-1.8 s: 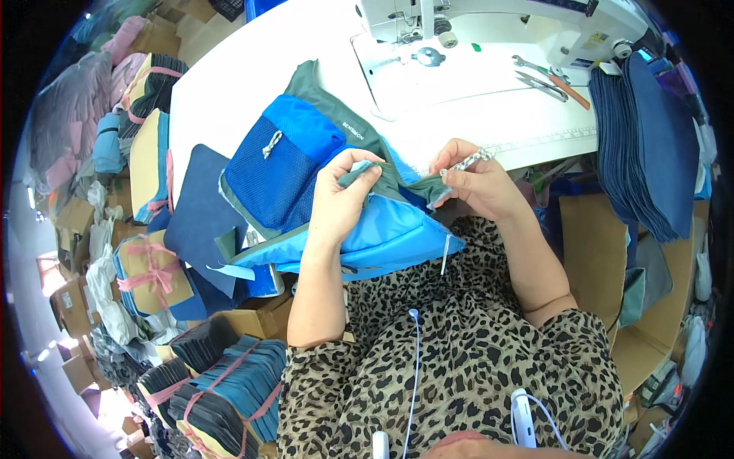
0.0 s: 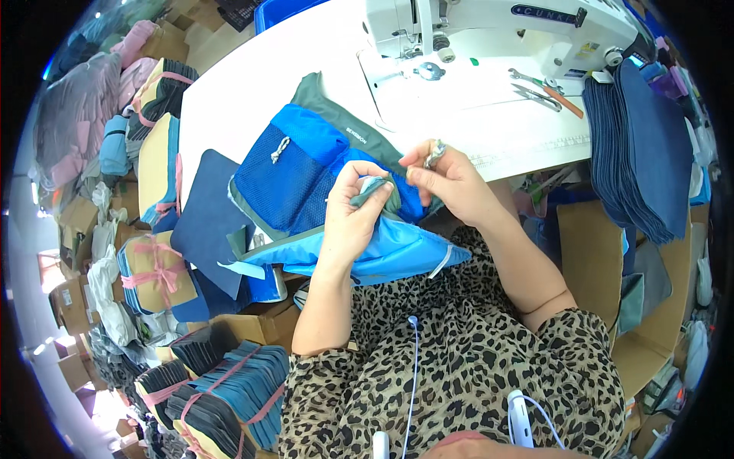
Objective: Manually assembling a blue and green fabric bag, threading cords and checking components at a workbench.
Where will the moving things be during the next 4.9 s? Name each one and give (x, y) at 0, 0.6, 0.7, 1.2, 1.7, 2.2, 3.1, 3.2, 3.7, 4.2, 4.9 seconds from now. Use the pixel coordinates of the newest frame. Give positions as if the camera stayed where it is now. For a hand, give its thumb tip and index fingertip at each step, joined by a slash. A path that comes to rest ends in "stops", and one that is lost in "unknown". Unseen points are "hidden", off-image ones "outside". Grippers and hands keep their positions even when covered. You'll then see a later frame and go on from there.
zipper slider with braided cord: (435, 154) (437, 187) (444, 190) (457, 225) (453, 231) (449, 225) (454, 221) (452, 221) (461, 247) (489, 131) (493, 130)
left hand: (391, 184)/(388, 179) (390, 206)/(391, 195) (395, 210)/(398, 204) (407, 232)/(404, 226) (408, 244)/(407, 237) (406, 234)/(406, 227) (408, 227)/(407, 224) (410, 227)/(409, 224) (406, 225)/(406, 222) (401, 218)/(401, 215) (404, 208)/(399, 208)
right hand: (414, 166)/(404, 167) (403, 197)/(403, 189) (410, 201)/(407, 187) (418, 214)/(419, 211) (414, 221)/(415, 217) (424, 218)/(420, 214) (425, 214)/(422, 208) (423, 216)/(421, 209) (431, 243)/(431, 239) (507, 134)/(499, 121) (540, 99)/(536, 93)

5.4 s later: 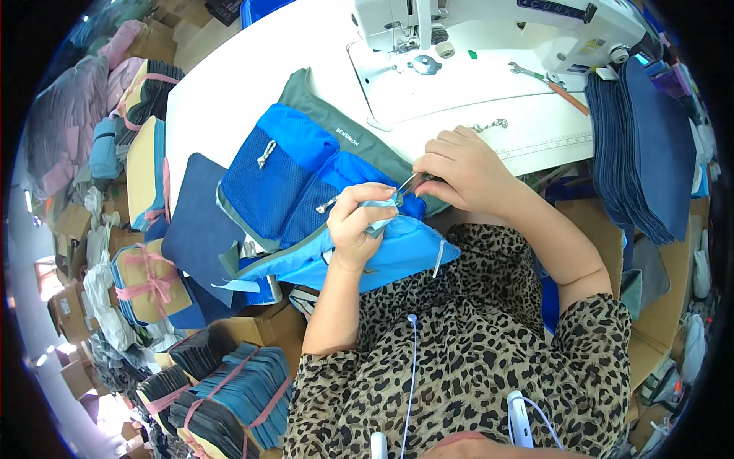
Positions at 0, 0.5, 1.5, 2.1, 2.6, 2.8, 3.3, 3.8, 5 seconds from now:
zipper slider with braided cord: (491, 125) (491, 125) (491, 125) (491, 125) (491, 125) (491, 125) (491, 125) (490, 124) (415, 166)
metal thread snips: (413, 180) (410, 192) (409, 198) (411, 193) (434, 178) (513, 107) (532, 109) stops
left hand: (397, 210)/(392, 210) (398, 210)/(393, 210) (392, 206)/(390, 209) (393, 205)/(382, 211) (393, 203)/(379, 210) (389, 204)/(379, 210) (379, 198)/(369, 198) (381, 191)/(363, 190) (386, 185)/(367, 177)
right hand: (421, 196)/(425, 173) (416, 205)/(419, 182) (414, 209)/(417, 188) (412, 206)/(415, 186) (430, 192)/(429, 177) (503, 115)/(512, 105) (457, 192)/(462, 172) (500, 128)/(496, 112) (414, 179)/(417, 168)

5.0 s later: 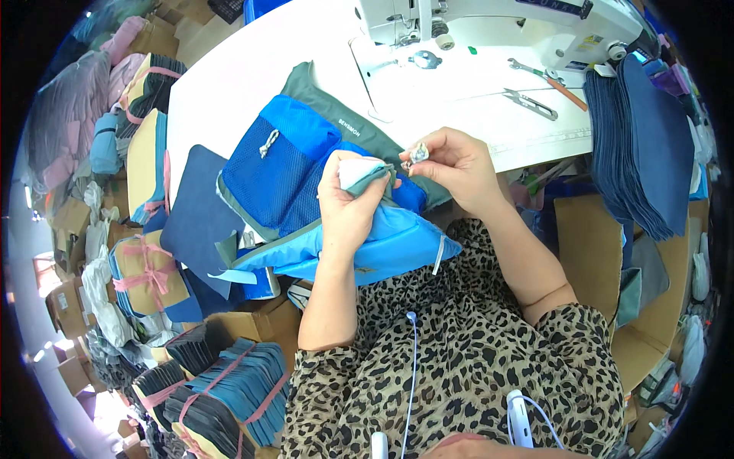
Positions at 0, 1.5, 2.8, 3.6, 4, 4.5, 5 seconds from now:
zipper slider with braided cord: (416, 155) (391, 146) (384, 143) (377, 151) (383, 148) (380, 151) (381, 156)
left hand: (387, 174)/(368, 166) (401, 180)/(393, 163) (397, 170)/(376, 152) (399, 174)/(378, 152) (394, 172)/(372, 149) (391, 169)/(364, 148) (392, 168)/(371, 146)
right hand: (415, 169)/(418, 158) (408, 163)/(411, 144) (404, 157)/(413, 134) (401, 160)/(412, 136) (406, 158)/(415, 137) stops

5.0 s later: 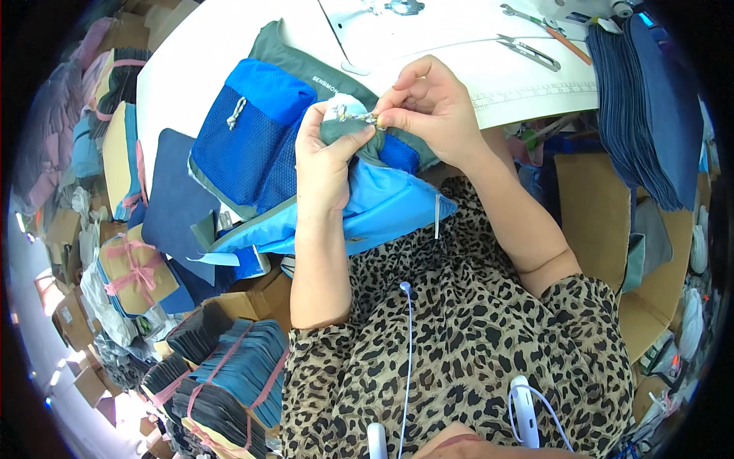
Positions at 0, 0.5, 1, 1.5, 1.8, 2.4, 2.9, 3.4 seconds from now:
zipper slider with braided cord: (354, 115) (355, 116) (414, 112) (419, 118) (422, 131) stops
left hand: (371, 128)/(345, 106) (374, 127)/(354, 104) (370, 124)/(366, 111) (378, 128)/(370, 111) (379, 128)/(371, 110) (381, 129)/(374, 109) stops
right hand: (384, 115)/(398, 88) (383, 121)/(387, 92) (394, 126)/(386, 110) (397, 125)/(391, 111) (403, 127)/(390, 115) (404, 131)/(397, 118) (409, 128)/(403, 116) (405, 132)/(403, 120)

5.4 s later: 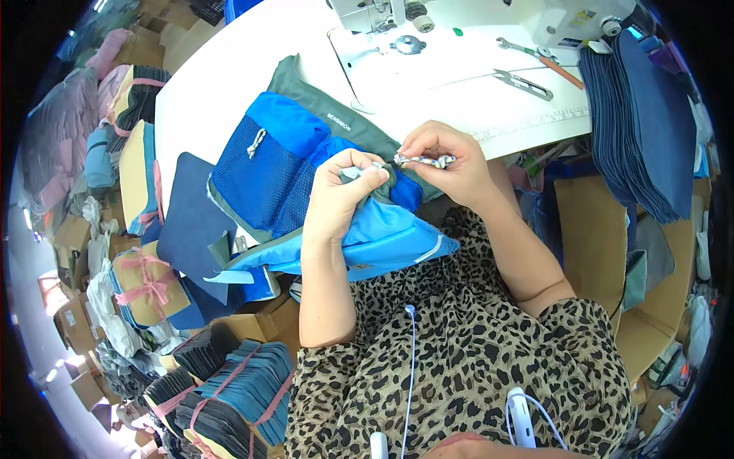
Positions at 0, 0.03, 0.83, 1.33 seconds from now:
left hand: (382, 176)/(373, 172) (385, 177)/(375, 172) (390, 172)/(370, 156) (391, 168)/(373, 155)

